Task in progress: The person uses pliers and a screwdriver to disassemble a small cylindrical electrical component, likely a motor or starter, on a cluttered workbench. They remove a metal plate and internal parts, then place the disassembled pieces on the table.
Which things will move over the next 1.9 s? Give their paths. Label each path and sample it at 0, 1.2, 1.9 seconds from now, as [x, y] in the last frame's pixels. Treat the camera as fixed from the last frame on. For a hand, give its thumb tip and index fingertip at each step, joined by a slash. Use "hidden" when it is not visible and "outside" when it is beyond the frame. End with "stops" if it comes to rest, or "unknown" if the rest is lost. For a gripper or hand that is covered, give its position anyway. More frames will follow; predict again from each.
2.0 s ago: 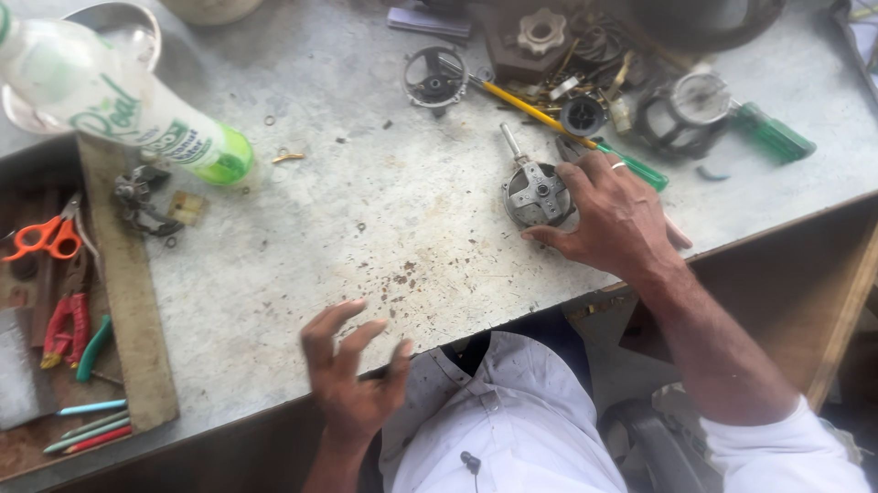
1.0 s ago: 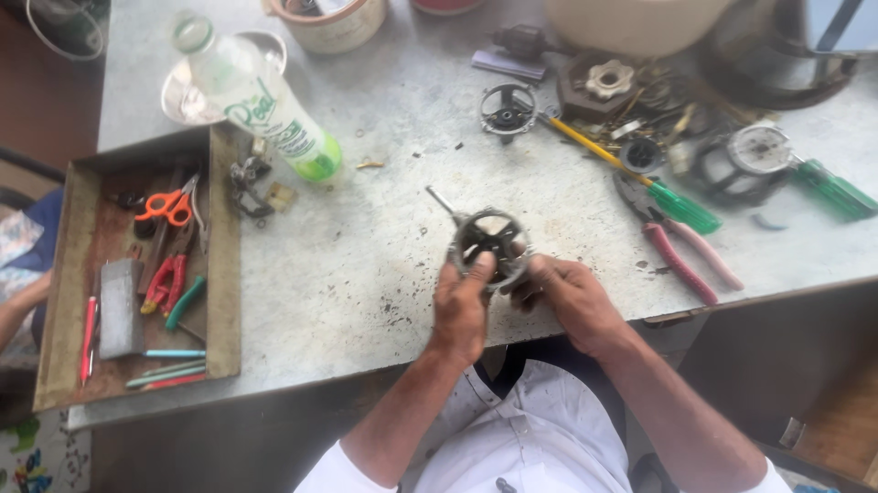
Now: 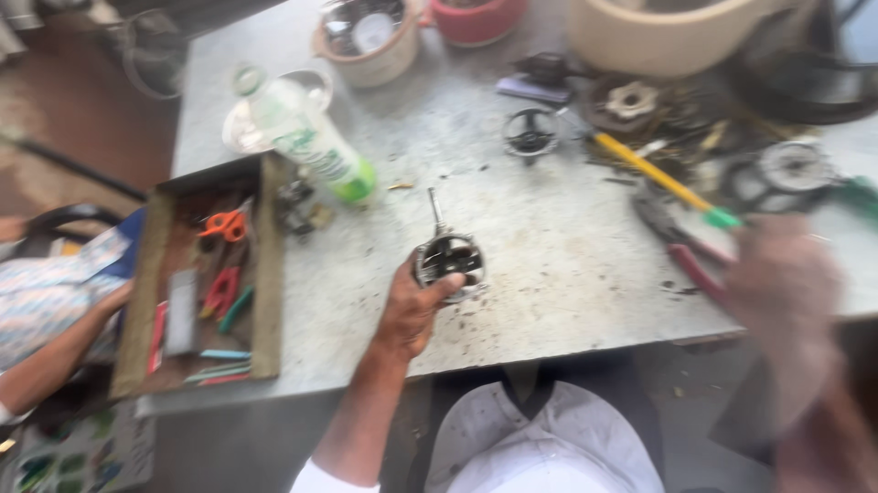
round metal motor housing with shaft: [450, 264] [448, 243] [442, 247]
long yellow screwdriver with green handle: [679, 190] [569, 326] [558, 332]
left hand: [463, 278]/[455, 249] [465, 251]/[446, 219] [462, 248]/[438, 220]
right hand: [689, 260]/[743, 240] [626, 390]/[630, 353] [606, 401]/[610, 357]

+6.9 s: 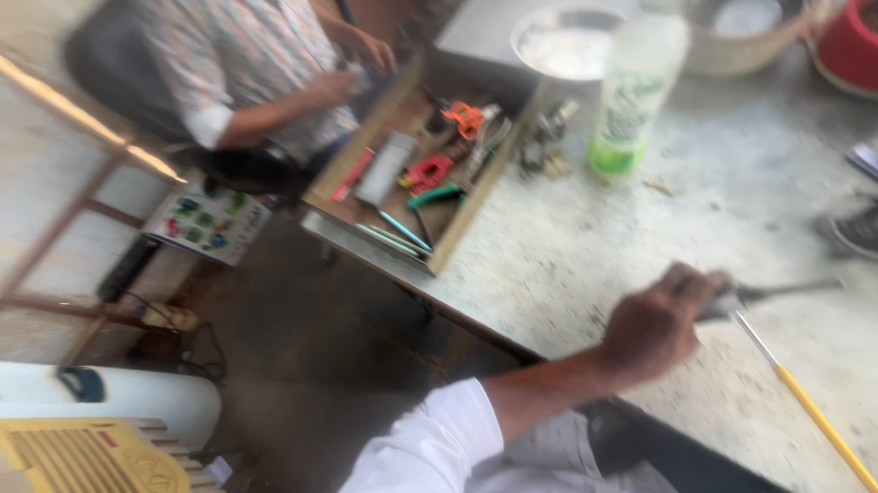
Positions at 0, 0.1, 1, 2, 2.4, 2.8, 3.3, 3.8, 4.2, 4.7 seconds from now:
round metal motor housing with shaft: [719, 299] [722, 300] [737, 262] [723, 251] [721, 248] [720, 248] [716, 240] [718, 231] [719, 235] [712, 224]
long yellow screwdriver with green handle: hidden [853, 463] outside outside outside outside outside outside outside [804, 383]
left hand: [706, 308]/[724, 273] [707, 308]/[727, 277] [721, 267]/[726, 248] [715, 295]/[737, 211] [717, 295]/[740, 212] [718, 296]/[741, 220] [716, 284]/[734, 207] [704, 273]/[736, 201] [697, 274]/[742, 208] [692, 264]/[734, 192]

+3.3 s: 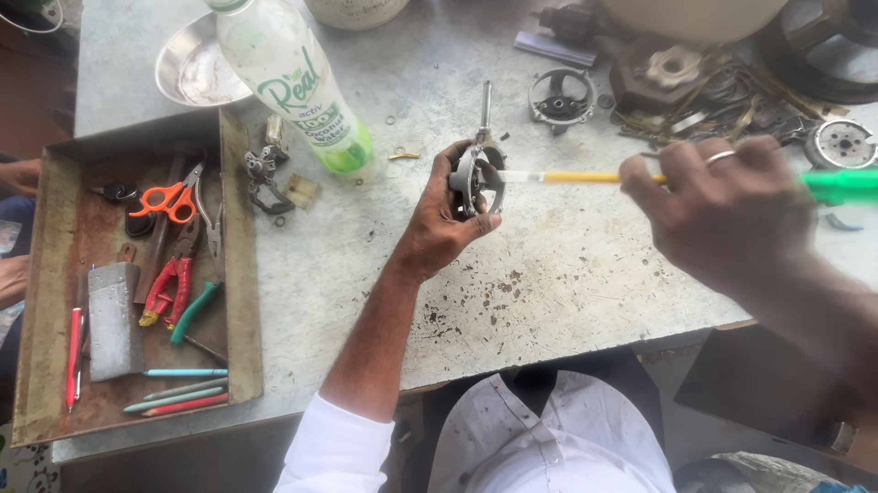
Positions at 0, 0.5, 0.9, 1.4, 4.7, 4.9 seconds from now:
round metal motor housing with shaft: [477, 181] [474, 171] [477, 173] [466, 167] [481, 165] [478, 167]
long yellow screwdriver with green handle: [672, 179] [649, 172] [706, 149] [607, 246] hidden hidden
left hand: [502, 220]/[472, 142] [488, 215]/[470, 136] [485, 219]/[478, 138] [476, 211]/[463, 129] [493, 203]/[468, 126] [497, 207]/[472, 129]
right hand: [646, 181]/[642, 171] [674, 184]/[650, 193] [647, 230]/[660, 217] [663, 294]/[670, 271] unknown

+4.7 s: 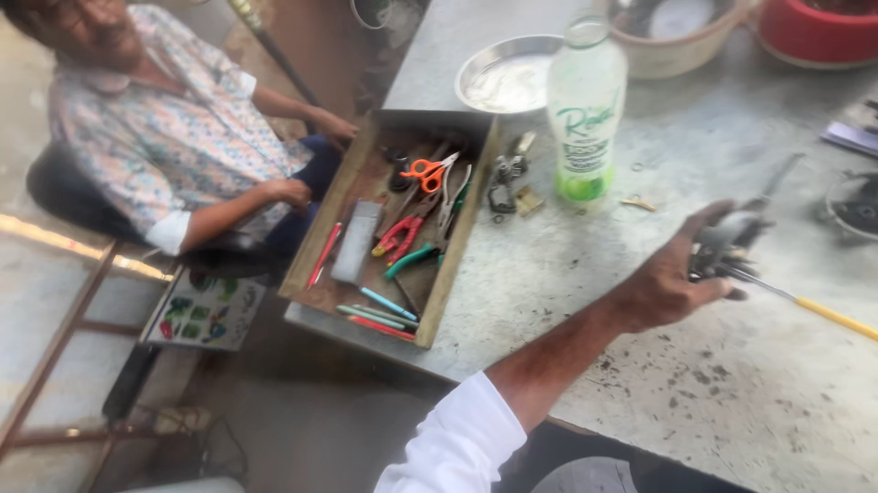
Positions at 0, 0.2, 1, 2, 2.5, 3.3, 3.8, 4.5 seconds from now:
round metal motor housing with shaft: [728, 244] [726, 245] [728, 255] [731, 254] [731, 257] [702, 240] [706, 236] [731, 248]
small black oval retaining plate: hidden hidden hidden [759, 306] [786, 318] stops
small cream ring washer: hidden hidden [741, 263] [742, 267] [730, 267] [673, 351] hidden hidden
left hand: [725, 288]/[731, 201] [731, 293]/[736, 205] [714, 301]/[733, 213] [719, 300]/[735, 213] [695, 298]/[744, 228] [676, 260]/[702, 215] [682, 256]/[705, 208] [722, 298]/[750, 212]

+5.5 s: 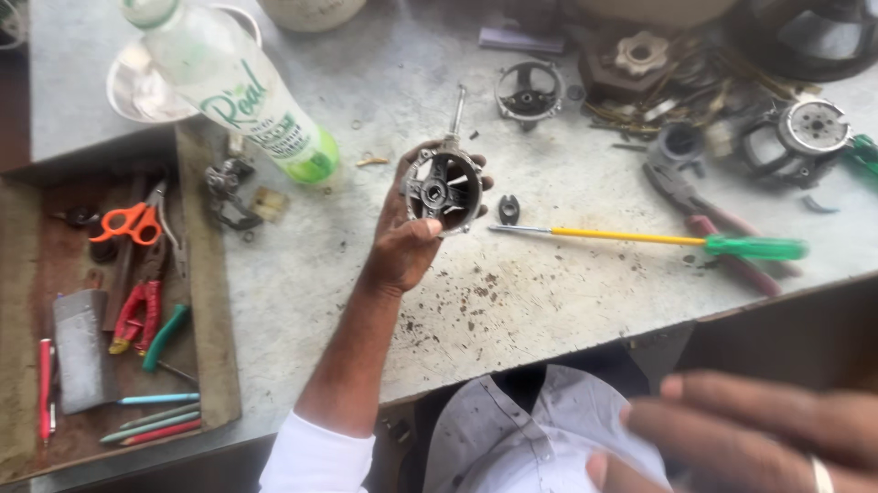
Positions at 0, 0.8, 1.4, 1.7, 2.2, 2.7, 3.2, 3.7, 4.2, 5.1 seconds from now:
round metal motor housing with shaft: [443, 188] [443, 188] [432, 189] [427, 192] [418, 195] [428, 198] [461, 209] [465, 217] [477, 223] [475, 227]
long yellow screwdriver with green handle: [648, 238] [648, 238] [648, 238] [632, 235] [587, 249] [572, 250] stops
pliers with pink-red handles: [711, 222] [711, 222] [711, 222] [711, 222] [711, 222] [714, 219] [716, 212] [576, 224] [547, 224] [536, 247]
left hand: [441, 229]/[444, 141] [422, 211]/[441, 138] [389, 171]/[435, 140] [386, 173]/[427, 139] [383, 182]/[418, 141] [445, 218]/[432, 152] [500, 234]/[463, 164] [507, 234]/[458, 168] [511, 239]/[473, 180] [500, 233]/[449, 172]
right hand: [662, 486]/[631, 451] [651, 451]/[627, 424] [649, 246]/[651, 199] [649, 256]/[643, 229] [583, 259]/[574, 242] [693, 246]/[720, 210] [714, 245]/[687, 228] [590, 240]/[590, 228] [574, 244]/[577, 187] [567, 257]/[574, 209]

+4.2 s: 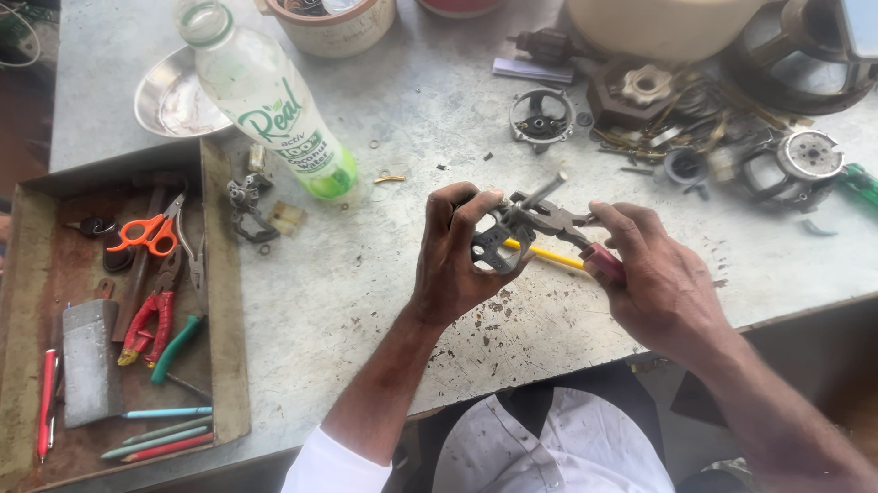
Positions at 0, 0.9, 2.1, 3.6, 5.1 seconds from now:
round metal motor housing with shaft: [499, 240] [497, 243] [504, 260] [590, 369] [592, 370]
pliers with pink-red handles: [583, 237] [569, 260] [590, 267] [704, 431] [673, 416]
left hand: [530, 256]/[498, 197] [519, 250]/[476, 189] [513, 276]/[500, 210] [618, 392]/[583, 342] [623, 402]/[578, 344]
right hand: [592, 261]/[595, 207] [584, 274]/[591, 228] [621, 277]/[615, 224] outside/[592, 445] [626, 485]/[578, 420]

